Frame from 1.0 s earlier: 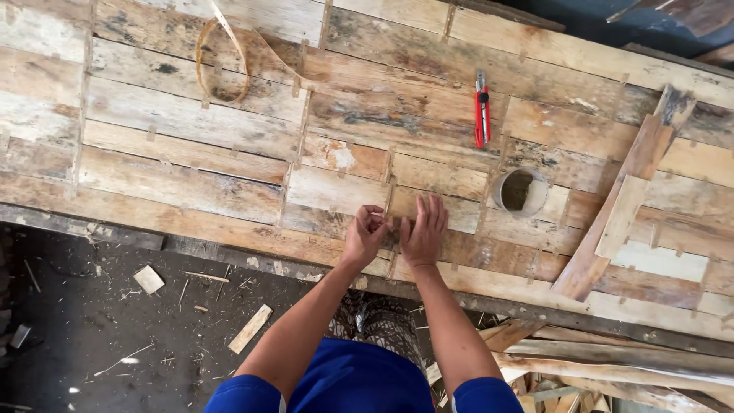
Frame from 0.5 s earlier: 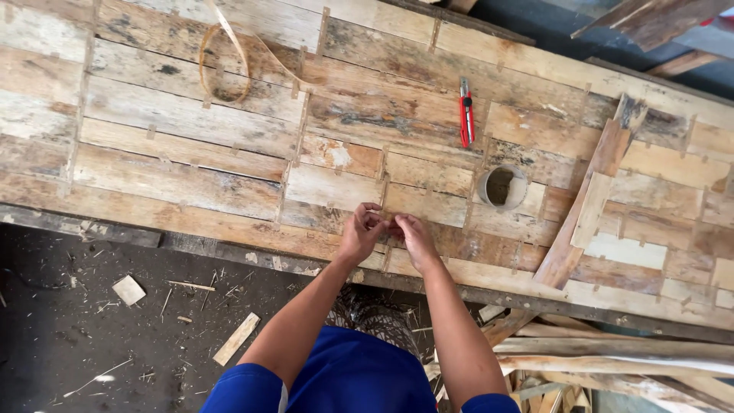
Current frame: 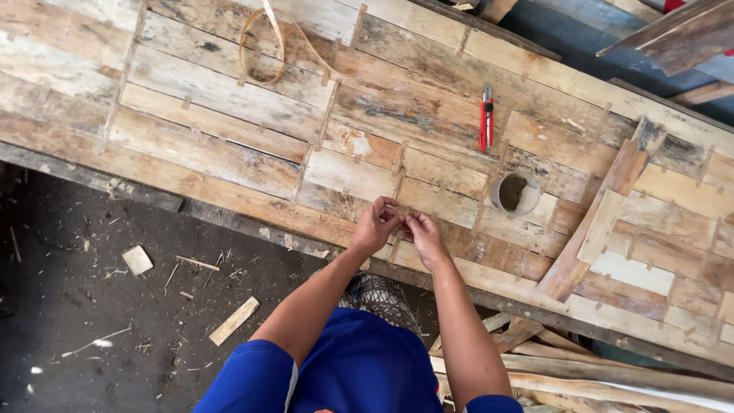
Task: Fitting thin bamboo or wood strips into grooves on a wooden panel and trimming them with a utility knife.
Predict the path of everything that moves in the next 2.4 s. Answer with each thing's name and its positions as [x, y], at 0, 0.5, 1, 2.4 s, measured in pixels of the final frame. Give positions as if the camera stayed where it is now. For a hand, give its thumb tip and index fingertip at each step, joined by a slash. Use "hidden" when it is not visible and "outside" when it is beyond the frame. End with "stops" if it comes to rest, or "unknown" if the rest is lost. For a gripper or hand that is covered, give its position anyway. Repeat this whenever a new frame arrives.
short thin tan strip: [403, 215] [414, 215] [424, 210] [373, 188]
left hand: [402, 217]/[397, 205] [412, 216]/[400, 208] [386, 220]/[380, 218] [330, 190]/[333, 167]
right hand: [408, 217]/[405, 217] [419, 215]/[416, 218] [423, 208]/[421, 211] [370, 187]/[371, 189]

